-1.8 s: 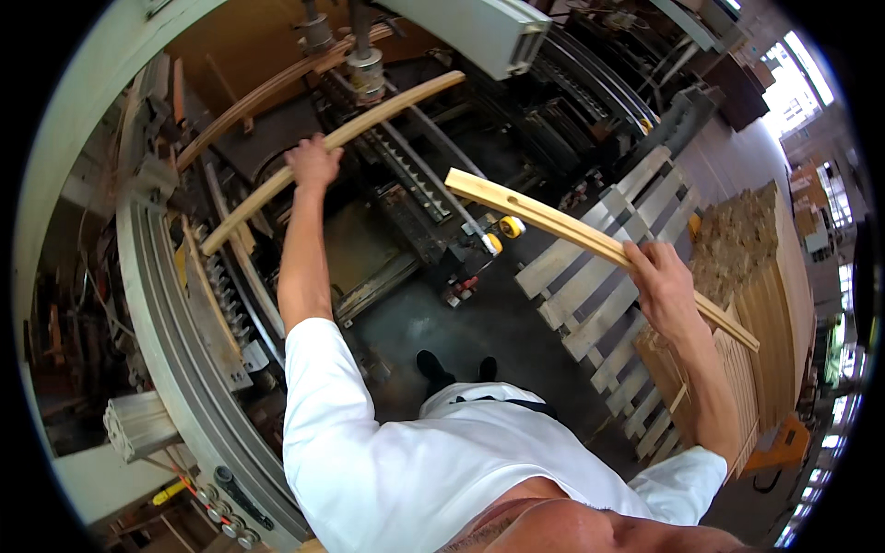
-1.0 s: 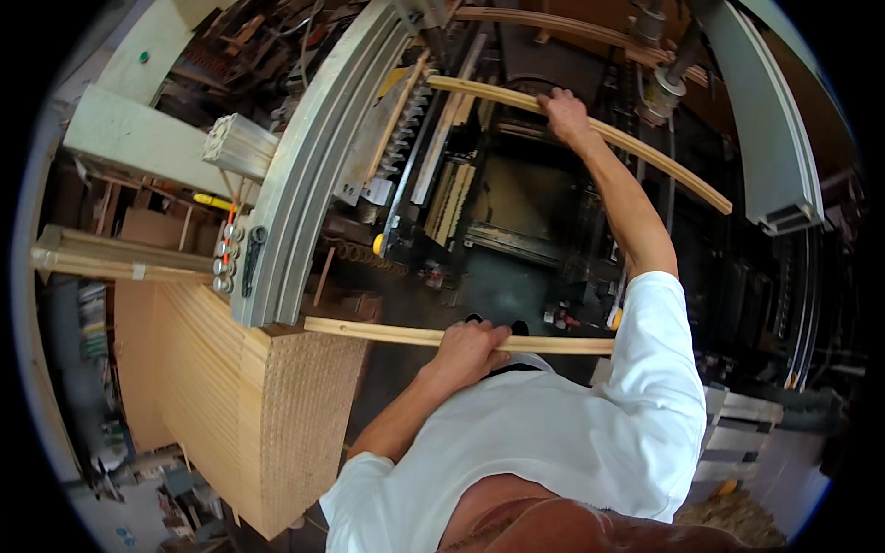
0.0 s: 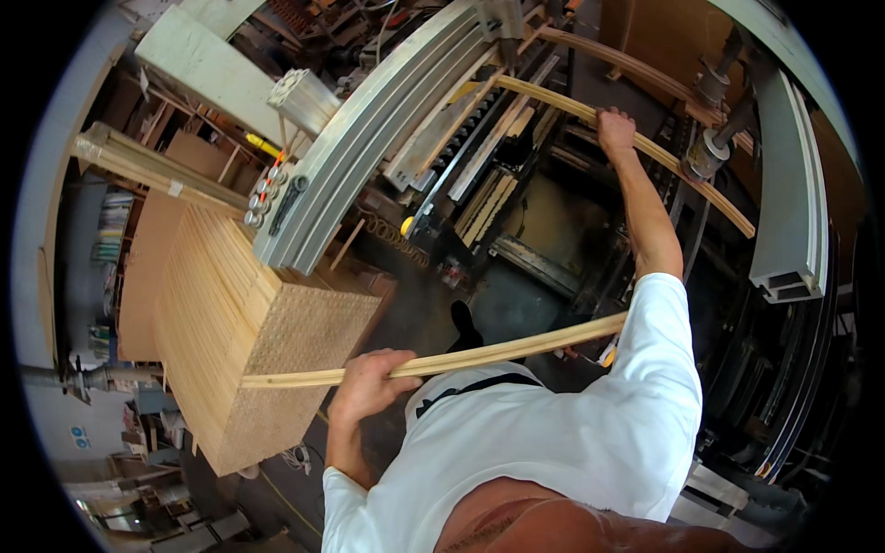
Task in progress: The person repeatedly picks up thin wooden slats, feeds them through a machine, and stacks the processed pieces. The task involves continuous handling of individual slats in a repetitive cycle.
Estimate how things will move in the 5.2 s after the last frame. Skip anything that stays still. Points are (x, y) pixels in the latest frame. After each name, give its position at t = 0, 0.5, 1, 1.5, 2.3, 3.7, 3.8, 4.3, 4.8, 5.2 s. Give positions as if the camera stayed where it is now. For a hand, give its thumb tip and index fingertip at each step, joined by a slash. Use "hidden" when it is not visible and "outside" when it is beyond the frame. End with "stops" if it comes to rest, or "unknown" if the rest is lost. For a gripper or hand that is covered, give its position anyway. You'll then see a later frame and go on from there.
grooved wooden slat: (436, 364) (315, 369) (169, 412) (193, 379) hidden hidden hidden hidden hidden hidden
grooved wooden slat: (636, 140) (635, 134) (632, 135) (632, 135) (632, 135) (632, 135) (632, 135) (590, 221) (489, 310) (465, 326)
grooved wooden slat: hidden hidden hidden hidden hidden outside outside (680, 399) (630, 182) (643, 144)
left hand: (418, 383)/(412, 359) (293, 437)/(283, 421) (181, 430)/(184, 427) (187, 371)/(188, 376) (152, 240)/(150, 226) (585, 168)/(590, 142) (596, 149)/(599, 120) (595, 240)/(592, 220) (509, 336)/(506, 316) (485, 345)/(478, 326)
right hand: (605, 121)/(602, 114) (601, 111)/(607, 101) (424, 220)/(425, 211) (422, 355)/(427, 346) (470, 536)/(470, 528) outside outside (669, 387)/(682, 345) (602, 166)/(592, 139) (611, 130)/(610, 120)

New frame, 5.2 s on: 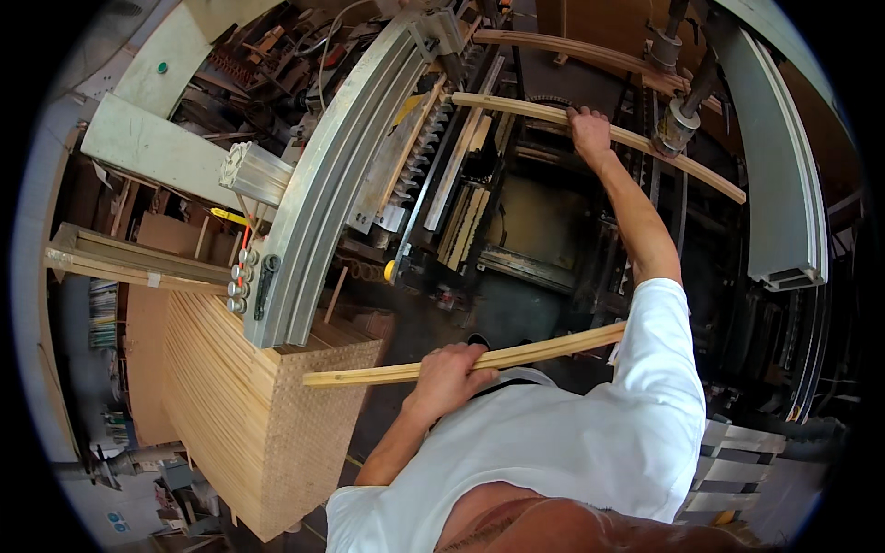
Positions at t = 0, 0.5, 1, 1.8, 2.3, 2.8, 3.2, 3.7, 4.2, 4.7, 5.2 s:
grooved wooden slat: (470, 362) (467, 361) (401, 407) (205, 520) (212, 464) hidden hidden hidden hidden hidden hidden
grooved wooden slat: (611, 131) (601, 127) (604, 128) (546, 178) (546, 178) (546, 178) (546, 178) (546, 178) (546, 178) (605, 139) (578, 231)
grooved wooden slat: hidden hidden hidden hidden hidden hidden hidden outside outside (661, 541) (698, 378)
left hand: (494, 375)/(483, 358) (480, 371)/(466, 354) (361, 454)/(347, 437) (223, 532)/(225, 528) (206, 457)/(210, 462) (161, 428)/(155, 425) (246, 419)/(236, 398) (517, 469)/(530, 450) (538, 371)/(542, 350) (579, 149)/(576, 115) (597, 245)/(593, 227)
right hand: (575, 123)/(572, 113) (559, 116)/(558, 111) (560, 114)/(560, 107) (395, 338)/(393, 328) (437, 400)/(437, 391) (452, 436)/(450, 424) outside outside outside outside (693, 382)/(702, 347)

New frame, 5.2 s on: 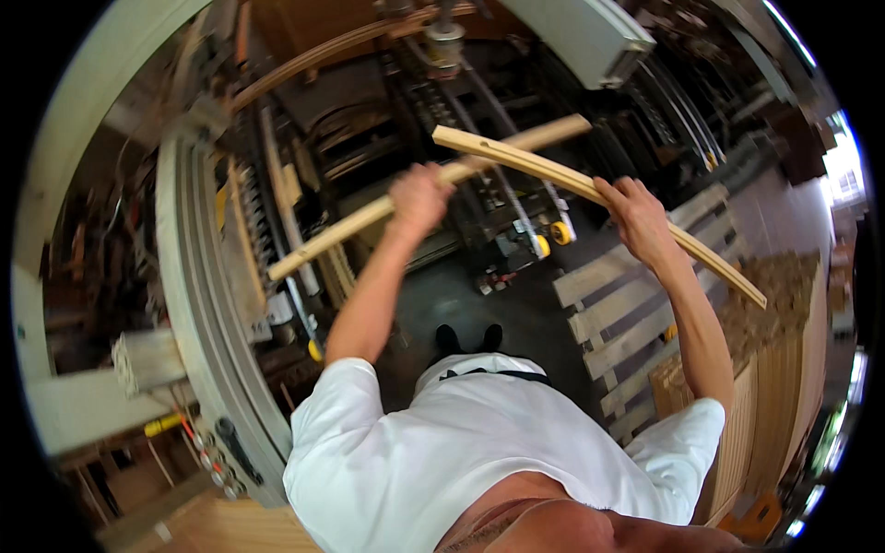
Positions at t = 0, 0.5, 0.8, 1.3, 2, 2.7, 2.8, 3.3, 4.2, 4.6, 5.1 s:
grooved wooden slat: (426, 185) (467, 333) (463, 372) (452, 380) outside outside outside hidden hidden hidden hidden
grooved wooden slat: (615, 202) (407, 125) (388, 95) (381, 98) stops
left hand: (448, 187)/(433, 177) (481, 329)/(465, 317) (474, 372)/(455, 363) (458, 410)/(433, 404) outside outside outside outside (639, 439)/(643, 415) (711, 458)/(715, 439) (738, 445)/(742, 429)
right hand: (614, 209)/(596, 180) (374, 136)/(354, 132) (362, 108)/(354, 102) (349, 110)/(345, 108) (329, 121)/(326, 97) (405, 404)/(391, 394) (430, 411)/(416, 400) (474, 427)/(462, 415) (696, 521)/(707, 506) (755, 501)/(749, 496) (769, 472)/(768, 451)

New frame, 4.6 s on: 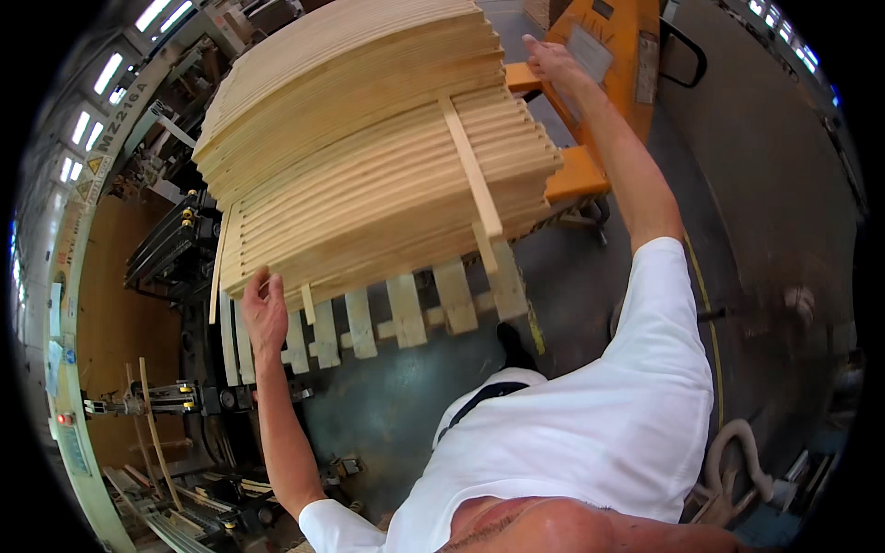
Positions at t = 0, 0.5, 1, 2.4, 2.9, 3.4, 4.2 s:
bundle of stacked wooden slats: (348, 100) (348, 100) (362, 93) (362, 104) (362, 115) (355, 113) (350, 106)
left hand: (275, 277)/(266, 270) (352, 164)/(334, 165) (362, 143)/(344, 146) (357, 157)/(336, 164) (362, 164)/(342, 169) (368, 162)/(346, 163) (395, 151)/(327, 143)
right hand: (519, 41)/(525, 58) (489, 29)/(471, 42) (478, 23)/(468, 41) (493, 46)/(487, 60) (508, 53)/(496, 58) (363, 33)/(378, 54) (327, 60)/(341, 70)

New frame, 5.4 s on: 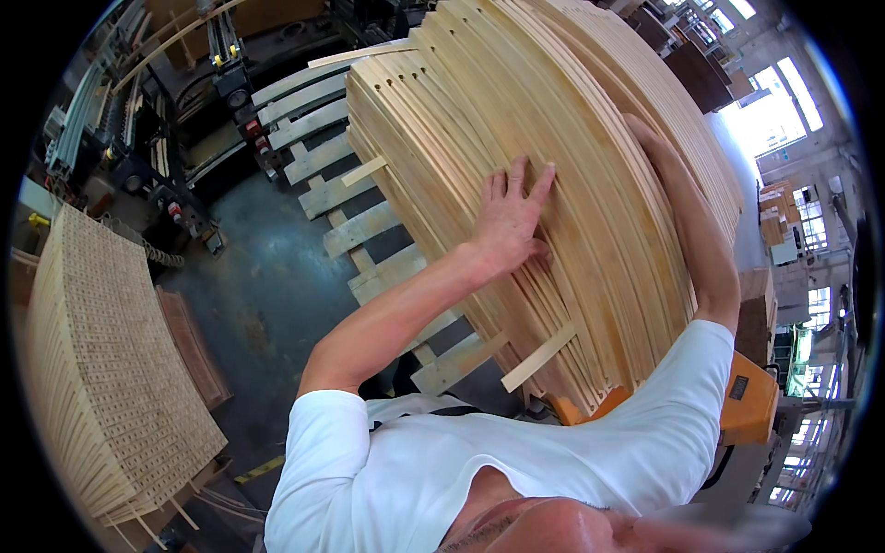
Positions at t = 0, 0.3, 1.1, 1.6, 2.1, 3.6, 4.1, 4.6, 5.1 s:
grooved wooden slat: (169, 41) (169, 41) (169, 41) (169, 41) (169, 41) (169, 41) (169, 41) (175, 37) (171, 73)
grooved wooden slat: hidden hidden hidden (591, 154) (603, 158) (250, 131) (211, 94) (209, 58) (199, 31)
bundle of stacked wooden slats: (588, 180) (578, 202) (517, 198) (522, 173) stops
left hand: (543, 251)/(550, 167) (535, 261)/(535, 177) (507, 277)/(506, 185) (507, 273)/(503, 184) (496, 278)/(504, 200) (235, 214)/(230, 196) (192, 139)/(186, 134) (184, 53)/(174, 42) (193, 74)/(189, 73)
right hand: (655, 143)/(645, 155) (627, 127)/(619, 140) (568, 110)/(565, 124) (589, 124)/(590, 123) (586, 152)/(594, 148) (200, 127)/(212, 108) (201, 93)/(209, 95) (191, 52)/(201, 48) (182, 37)/(183, 32)

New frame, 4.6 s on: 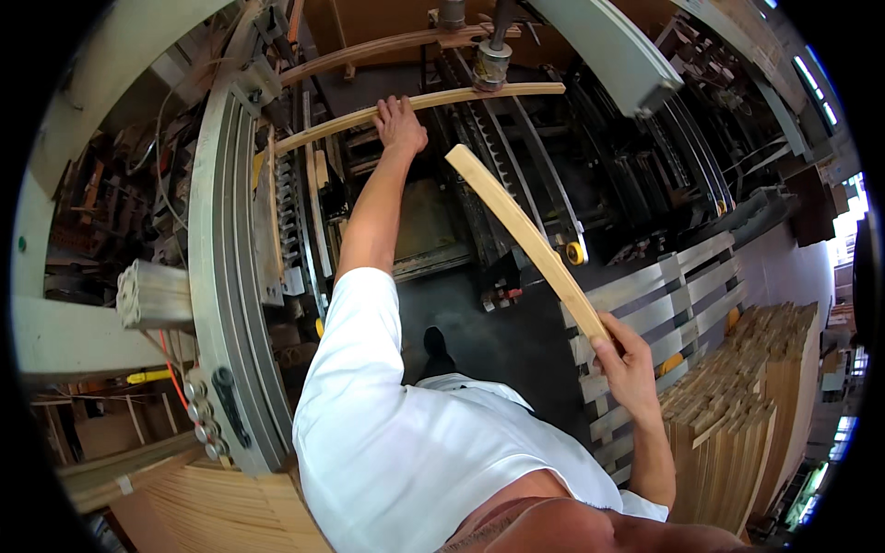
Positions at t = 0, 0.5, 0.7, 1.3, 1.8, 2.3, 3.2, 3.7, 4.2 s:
grooved wooden slat: (418, 102) (457, 227) (466, 296) (463, 361) (439, 384) (361, 465) outside outside hidden
grooved wooden slat: (570, 293) (497, 148) (446, 124) (427, 99) (426, 98) (421, 101) (416, 94) stops
left hand: (424, 131)/(404, 98) (482, 231)/(470, 219) (480, 304)/(472, 289) (464, 393)/(443, 376) (441, 443)/(416, 430) (433, 546)/(405, 544) outside outside outside
right hand: (596, 339)/(597, 317) (475, 153)/(471, 134) (417, 133)/(409, 120) (399, 109)/(393, 100) (393, 111)/(387, 102) (392, 106)/(388, 99) (372, 369)/(368, 362) (412, 414)/(405, 404) (429, 466)/(416, 453)

